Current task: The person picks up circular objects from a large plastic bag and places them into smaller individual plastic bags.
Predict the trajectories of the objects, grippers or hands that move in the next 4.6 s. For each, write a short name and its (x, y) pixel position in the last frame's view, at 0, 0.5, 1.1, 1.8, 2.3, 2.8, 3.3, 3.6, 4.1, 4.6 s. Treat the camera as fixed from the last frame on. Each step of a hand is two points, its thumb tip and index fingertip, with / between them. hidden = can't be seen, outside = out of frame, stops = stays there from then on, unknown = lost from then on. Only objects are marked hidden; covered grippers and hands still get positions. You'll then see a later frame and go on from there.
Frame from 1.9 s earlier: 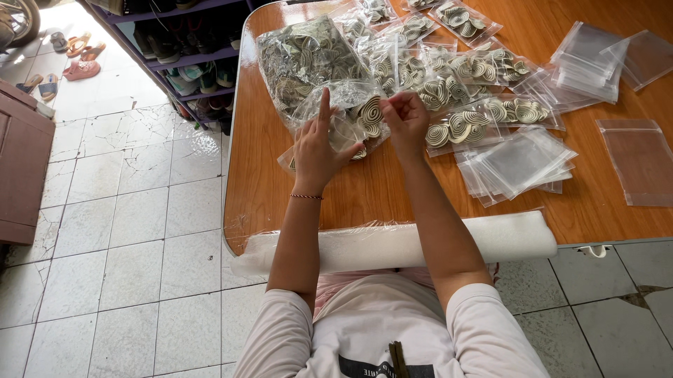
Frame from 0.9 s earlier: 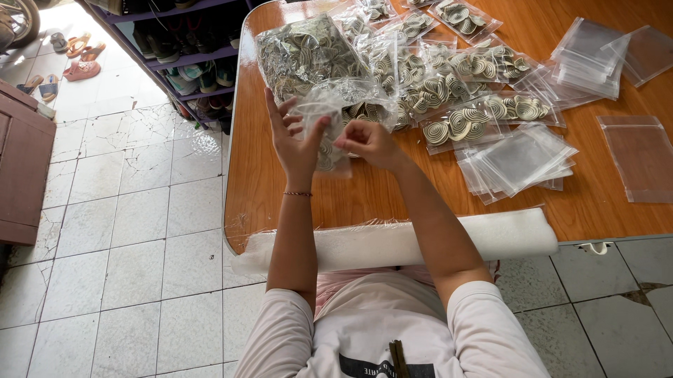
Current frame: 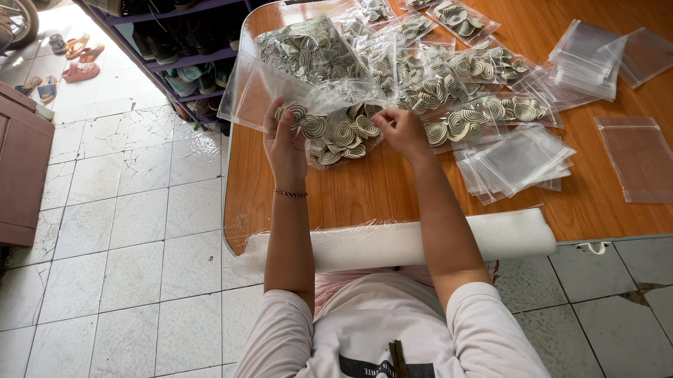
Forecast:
small clear zip bag: (276, 101) (287, 102) (328, 122) (338, 129) (340, 137) (343, 140) (347, 148) (348, 153) stops
round spiral cracker: (293, 113) (305, 122) hidden hidden hidden hidden hidden hidden hidden hidden
round spiral cracker: (367, 125) (364, 124) (375, 110) (385, 99) (386, 106) (381, 110) (371, 124) (371, 128) (364, 129) (358, 138)
left hand: (288, 115)/(281, 100) (297, 113)/(293, 109) (337, 128)/(330, 118) (339, 138)/(334, 125) (340, 139)/(335, 126) (343, 144)/(338, 127) (349, 147)/(352, 137) (349, 167)/(354, 136) (344, 162)/(347, 133) (355, 166)/(354, 137)
right hand: (376, 120)/(374, 121) (372, 135)/(370, 128) (384, 105)/(386, 104) (401, 102)/(397, 105) (409, 100)/(395, 101) (403, 104)/(390, 105) (381, 111)/(379, 112) (379, 115)/(383, 112) (372, 125)/(375, 114) (367, 129)/(368, 120)

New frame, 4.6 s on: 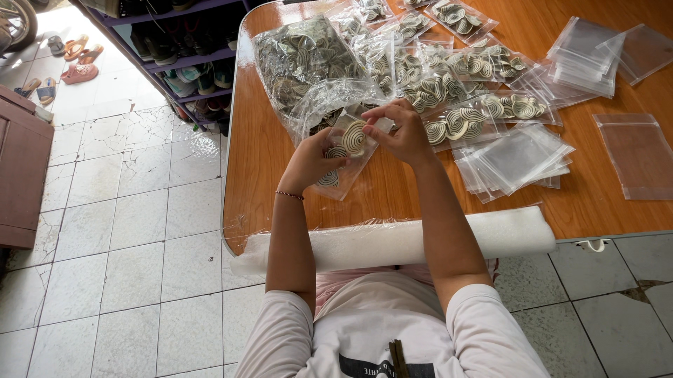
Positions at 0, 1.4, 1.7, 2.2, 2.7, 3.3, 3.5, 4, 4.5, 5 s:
small clear zip bag: (343, 154) (345, 164) (345, 165) (345, 163) (345, 164) (346, 164) (347, 156) (349, 144) (348, 131) (358, 129)
round spiral cracker: (355, 136) (362, 141) (361, 151) (359, 150) (359, 157) (360, 163) (359, 153) (357, 136) stops
left hand: (352, 166)/(351, 136) (352, 171)/(354, 142) (355, 175)/(354, 147) (352, 169)/(352, 141) (356, 172)/(356, 143) (358, 178)/(357, 145) (358, 167)/(355, 137) (339, 126)/(347, 115) (350, 131)/(344, 118) (363, 151)/(349, 120)
right hand: (364, 128)/(365, 119) (363, 144)/(363, 128) (360, 142)/(361, 137) (355, 138)/(363, 128) (358, 139)/(363, 132) (360, 137)/(364, 137) (365, 130)/(366, 123) (361, 124)/(356, 107) (355, 139)/(357, 112) (367, 124)/(367, 123)

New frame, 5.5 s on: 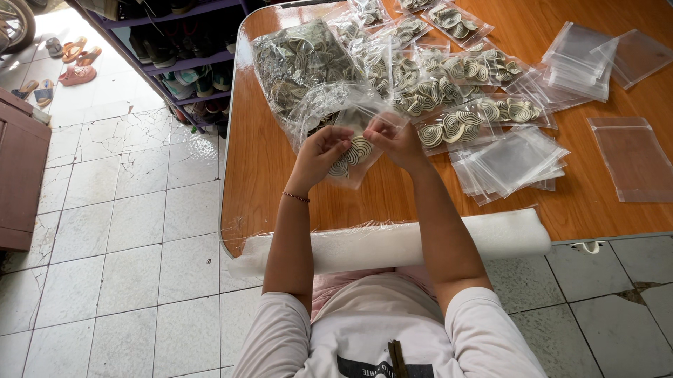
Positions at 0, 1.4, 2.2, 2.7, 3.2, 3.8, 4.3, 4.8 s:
small clear zip bag: (357, 142) (307, 117) (309, 120) (330, 135) (331, 140) stops
round spiral cracker: (356, 148) (313, 124) (315, 127) hidden hidden hidden hidden hidden
round spiral cracker: hidden (351, 150) (354, 130) (361, 128) (389, 111) (374, 116) (379, 113) (363, 123)
left hand: (352, 143)/(354, 132) (290, 122)/(293, 113) (290, 122)/(294, 114) (310, 137)/(315, 126) (315, 138)/(317, 129) stops
right hand: (365, 134)/(370, 139) (359, 161)/(356, 155) (364, 137)/(362, 130) (366, 134)/(369, 131) (396, 107)/(396, 104) (384, 113)/(387, 109) (391, 113)/(392, 108) (373, 118)/(372, 111)

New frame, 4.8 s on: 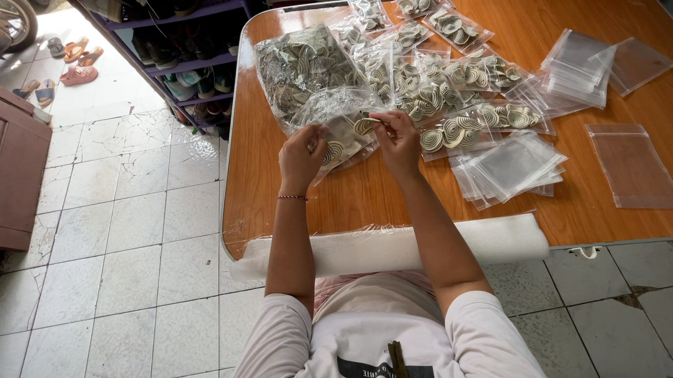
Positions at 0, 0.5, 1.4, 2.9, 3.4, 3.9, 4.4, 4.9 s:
small clear zip bag: (335, 144) (337, 145) (338, 152) (340, 156) (339, 156) (309, 140) (301, 136) (309, 137)
round spiral cracker: (366, 126) (355, 127) (342, 138) (343, 151) (342, 154) hidden hidden hidden
left hand: (323, 139)/(325, 129) (324, 138)/(327, 129) (341, 140)/(335, 132) (338, 136)/(347, 132) (337, 135)/(348, 133) (287, 121)/(300, 117) (277, 118)/(287, 115) (284, 119)/(295, 116)
right hand: (376, 121)/(375, 115) (368, 128)/(373, 123) (359, 139)/(360, 135) (359, 150)/(353, 143) (357, 148)/(354, 140) (393, 118)/(386, 113) (364, 149)/(359, 145) (345, 172)/(339, 162)

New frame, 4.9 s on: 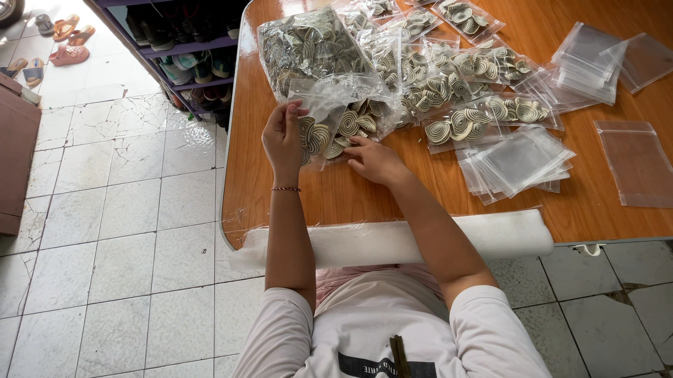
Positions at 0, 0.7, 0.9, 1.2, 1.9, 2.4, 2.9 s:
small clear zip bag: (316, 125) (324, 129) (328, 137) (334, 141) (336, 142) stops
round spiral cracker: hidden (382, 112) (386, 107) (375, 111) (370, 119) (359, 130) (355, 133)
left hand: (290, 105)/(302, 102) (310, 111)/(317, 109) (323, 115)/(329, 114) (332, 120)/(336, 118) (331, 119)/(338, 118) (333, 119)/(341, 118) (333, 120)/(343, 118)
right hand: (350, 162)/(344, 152) (391, 121)/(392, 98) (395, 111)/(393, 109) (383, 116)/(383, 116) (381, 118)/(375, 110) (375, 124)/(370, 120) (366, 133)/(362, 124)

